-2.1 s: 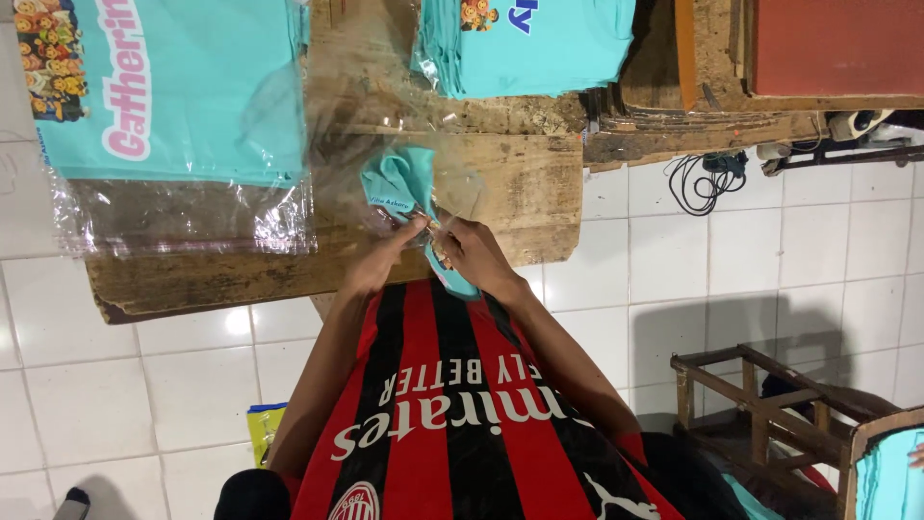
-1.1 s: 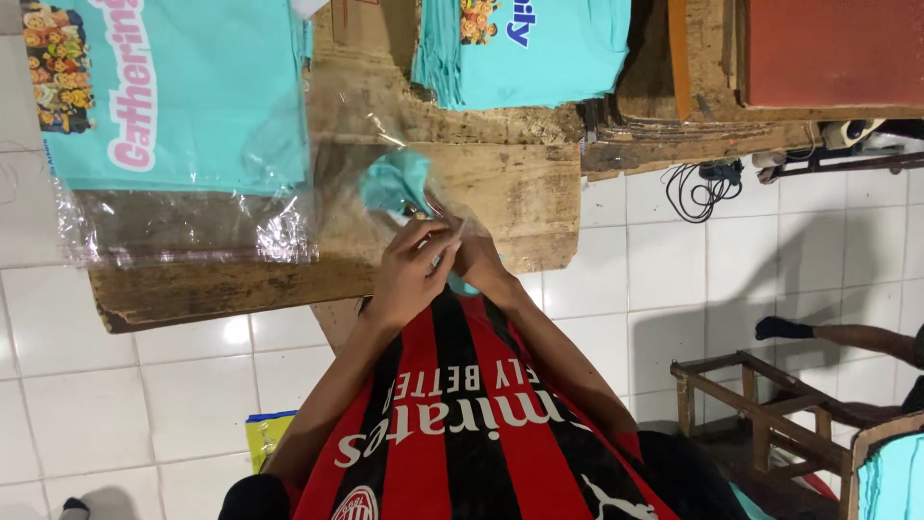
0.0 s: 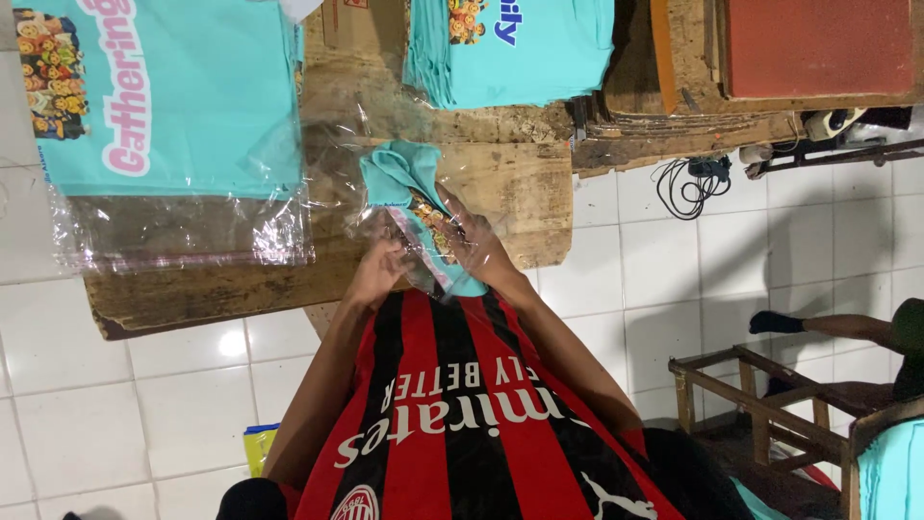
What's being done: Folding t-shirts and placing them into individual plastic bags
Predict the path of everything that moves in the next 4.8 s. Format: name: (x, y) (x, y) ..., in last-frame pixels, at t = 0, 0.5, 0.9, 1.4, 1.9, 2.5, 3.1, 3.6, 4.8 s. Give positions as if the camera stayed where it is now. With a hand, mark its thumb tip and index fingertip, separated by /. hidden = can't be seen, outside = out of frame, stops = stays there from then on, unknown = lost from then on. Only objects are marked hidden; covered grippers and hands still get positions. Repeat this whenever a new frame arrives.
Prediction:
turquoise printed t-shirt: (419, 207) (430, 204) (402, 198) (430, 174) (402, 181) (393, 193) (433, 185) (429, 199) (444, 194)
clear flat plastic bag: (397, 191) (410, 178) (384, 181) (407, 163) (399, 191) (409, 202) (430, 190) stops
left hand: (401, 241)/(404, 237) (426, 258)/(399, 269) (468, 244)/(468, 229) (446, 286)/(411, 233) (439, 239)/(413, 239) (437, 230)/(410, 235) (418, 204)/(391, 220) (409, 215)/(407, 228) (391, 221)/(390, 245)
right hand: (434, 221)/(431, 182) (439, 216)/(438, 189) (426, 211)/(418, 191) (446, 203)/(448, 165) (425, 225)/(416, 184) (431, 227)/(415, 198) (455, 208)/(449, 172) (454, 200)/(456, 173) (416, 241)/(419, 201)

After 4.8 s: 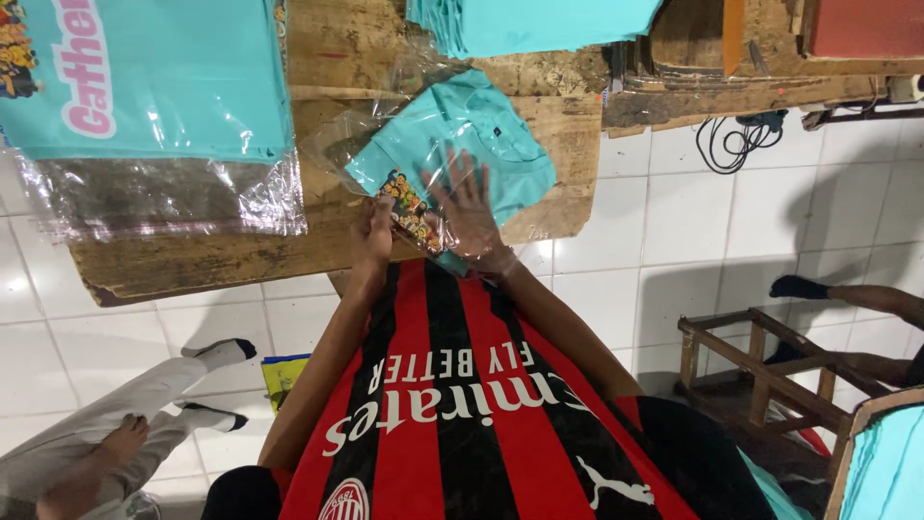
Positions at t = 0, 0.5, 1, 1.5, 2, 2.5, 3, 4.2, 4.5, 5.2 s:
turquoise printed t-shirt: (450, 163) (448, 163) (444, 171) (427, 181) (423, 167) (413, 169) (411, 205) (421, 175) (449, 150) (449, 150)
clear flat plastic bag: (437, 163) (436, 167) (434, 171) (418, 181) (422, 170) (417, 172) (411, 214) (394, 173) (424, 147) (432, 151)
left hand: (389, 195)/(388, 219) (381, 182)/(369, 182) (343, 172)/(361, 196) (349, 192)/(331, 183) (337, 162)/(302, 148) (378, 229)/(371, 219) (328, 226)/(296, 203) (330, 281)/(335, 285) (352, 237)/(348, 224) (386, 242)/(372, 217)
right hand: (419, 214)/(422, 169) (398, 255)/(387, 203) (402, 247)/(393, 232) (427, 236)/(419, 201) (458, 253)/(448, 231) (493, 168)/(508, 167) (501, 199)/(512, 174) (469, 117)/(461, 107) (519, 194)/(532, 192) (531, 205)/(538, 199)

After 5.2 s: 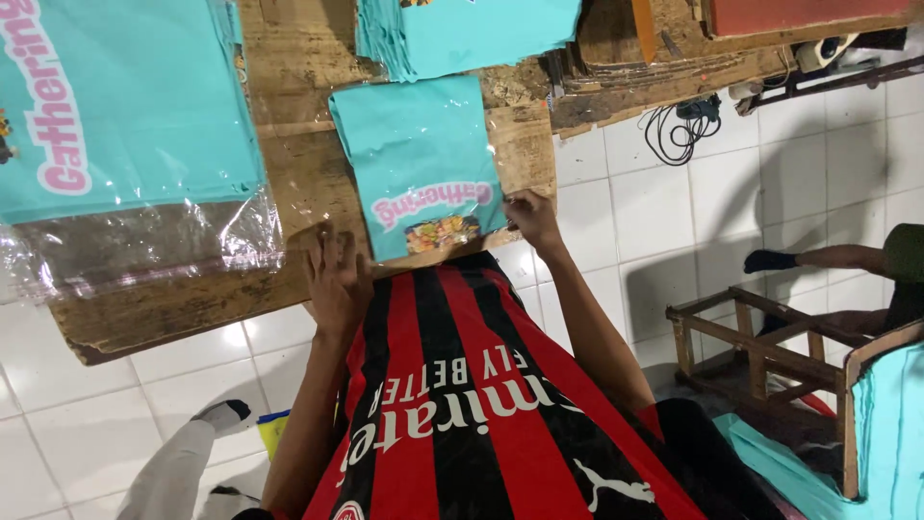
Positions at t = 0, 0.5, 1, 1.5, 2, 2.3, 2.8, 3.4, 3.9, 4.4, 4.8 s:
turquoise printed t-shirt: (417, 168) (426, 167) (431, 174) (467, 157) (496, 174) (565, 244) (424, 209) (403, 194) (433, 178) (474, 190) (495, 181)
clear flat plastic bag: (401, 170) (409, 176) (415, 189) (465, 173) (495, 192) (568, 255) (410, 193) (391, 178) (412, 172) (454, 182) (478, 194)
left hand: (369, 258)/(352, 236) (340, 126)/(327, 98) (342, 177)/(336, 161) (404, 222)/(394, 223) (441, 248)/(431, 235) (487, 256)/(488, 243) (266, 182)/(259, 171) (365, 244)/(352, 245) (415, 274)/(413, 278) (454, 122)/(481, 96) (432, 152)/(426, 150)
right hand: (502, 206)/(507, 201) (468, 238)/(467, 244) (478, 240)/(475, 250) (525, 226)/(518, 228) (585, 241)/(589, 222) (705, 201)/(690, 191) (508, 88)/(491, 88) (475, 182)/(488, 173) (502, 140)/(500, 128) (494, 253)/(488, 262) (559, 213)/(554, 213)

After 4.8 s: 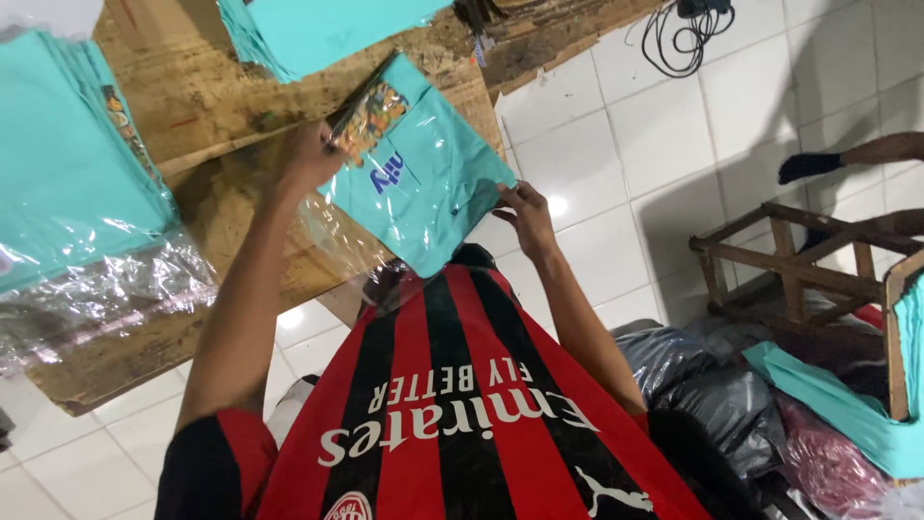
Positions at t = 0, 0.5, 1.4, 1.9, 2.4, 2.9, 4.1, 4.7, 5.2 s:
turquoise printed t-shirt: (416, 166) (385, 167) outside outside (238, 185) (211, 202) outside outside outside
clear flat plastic bag: (400, 185) (380, 187) (5, 276) outside (234, 210) (224, 226) outside outside outside
left hand: (341, 150)/(337, 148) (314, 208)/(303, 192) outside outside (131, 240)/(126, 220) (291, 266)/(273, 225) outside outside outside
right hand: (498, 184)/(496, 184) (476, 150)/(476, 143) (116, 144)/(125, 121) (73, 156)/(86, 136) (376, 136)/(386, 122) (278, 164)/(294, 175) outside (79, 148)/(99, 127) outside

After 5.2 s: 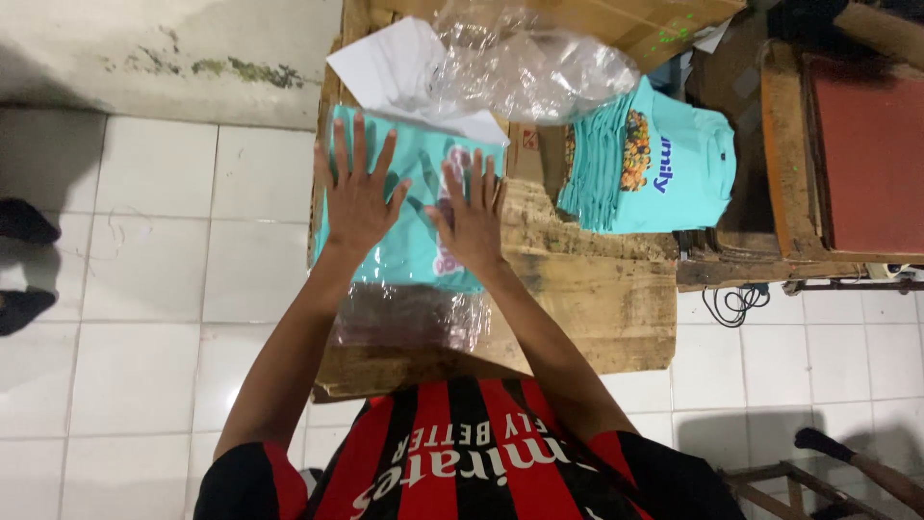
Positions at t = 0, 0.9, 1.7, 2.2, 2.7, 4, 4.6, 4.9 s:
left hand: (409, 179)/(391, 133) (401, 175)/(382, 139) (404, 221)/(384, 177) (404, 222)/(386, 178) (434, 210)/(419, 170) (484, 267)/(468, 227) (543, 316)/(547, 288) (596, 343)/(605, 325)
right hand: (427, 208)/(446, 163) (417, 201)/(431, 162) (416, 241)/(428, 197) (425, 274)/(433, 229) (494, 323)/(498, 314) (612, 390)/(605, 386) (639, 368)/(634, 366) (615, 358)/(611, 357)

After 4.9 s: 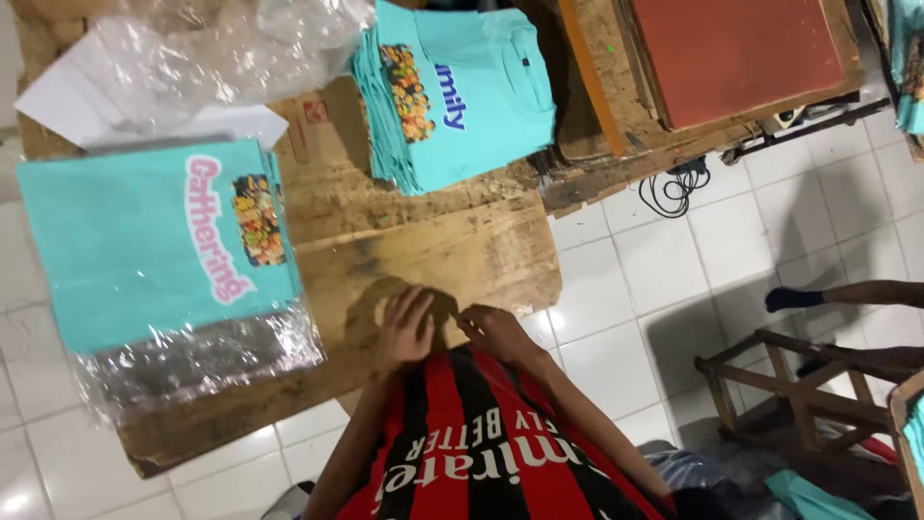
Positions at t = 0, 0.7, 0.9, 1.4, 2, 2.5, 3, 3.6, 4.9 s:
crinkled clear pack of plastic bags: (238, 51) (238, 51) (249, 13) outside (301, 130) (499, 219) outside outside outside
left hand: (430, 315)/(432, 294) (147, 90)/(87, 75) (122, 41)/(127, 47) (106, 34)/(111, 24) (308, 225)/(228, 205) (399, 161)/(408, 139) outside (432, 3)/outside (438, 1)/outside
right hand: (462, 321)/(460, 321) (462, 301)/(474, 259) (460, 301)/(473, 259) (451, 281)/(446, 250) (390, 132)/(376, 112) (644, 139)/(661, 61) outside (608, 2)/outside (523, 0)/outside

